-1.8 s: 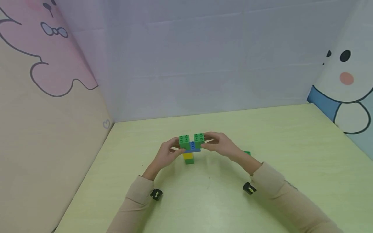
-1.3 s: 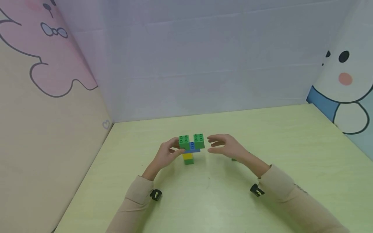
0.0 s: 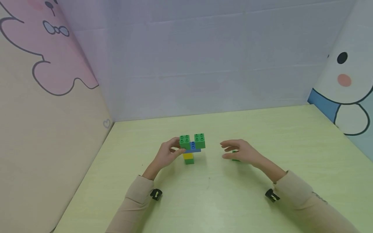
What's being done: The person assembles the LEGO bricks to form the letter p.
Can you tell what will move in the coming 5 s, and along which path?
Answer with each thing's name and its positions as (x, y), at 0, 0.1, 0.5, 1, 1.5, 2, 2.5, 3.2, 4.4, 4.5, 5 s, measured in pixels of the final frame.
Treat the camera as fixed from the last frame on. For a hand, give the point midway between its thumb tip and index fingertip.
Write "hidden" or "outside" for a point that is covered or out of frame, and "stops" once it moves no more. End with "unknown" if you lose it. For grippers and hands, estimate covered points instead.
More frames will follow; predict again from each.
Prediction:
right hand: (221, 150) (221, 150) (225, 150) (230, 151) (235, 151) (241, 151) (244, 151) (246, 152) (247, 158) stops

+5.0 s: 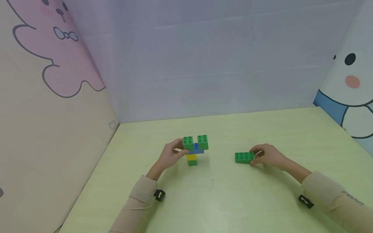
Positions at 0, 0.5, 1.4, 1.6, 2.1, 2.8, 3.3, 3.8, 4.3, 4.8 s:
long green brick: (245, 157) (246, 153) (248, 153) (247, 152) (245, 150) (243, 149) (240, 148) (238, 147) (235, 145) (234, 142)
right hand: (248, 158) (250, 154) (253, 153) (252, 152) (251, 151) (248, 149) (245, 148) (243, 147) (241, 146) (240, 143)

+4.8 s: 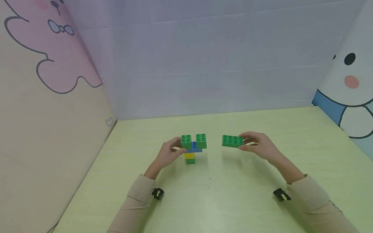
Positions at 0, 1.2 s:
long green brick: (233, 141) (227, 136)

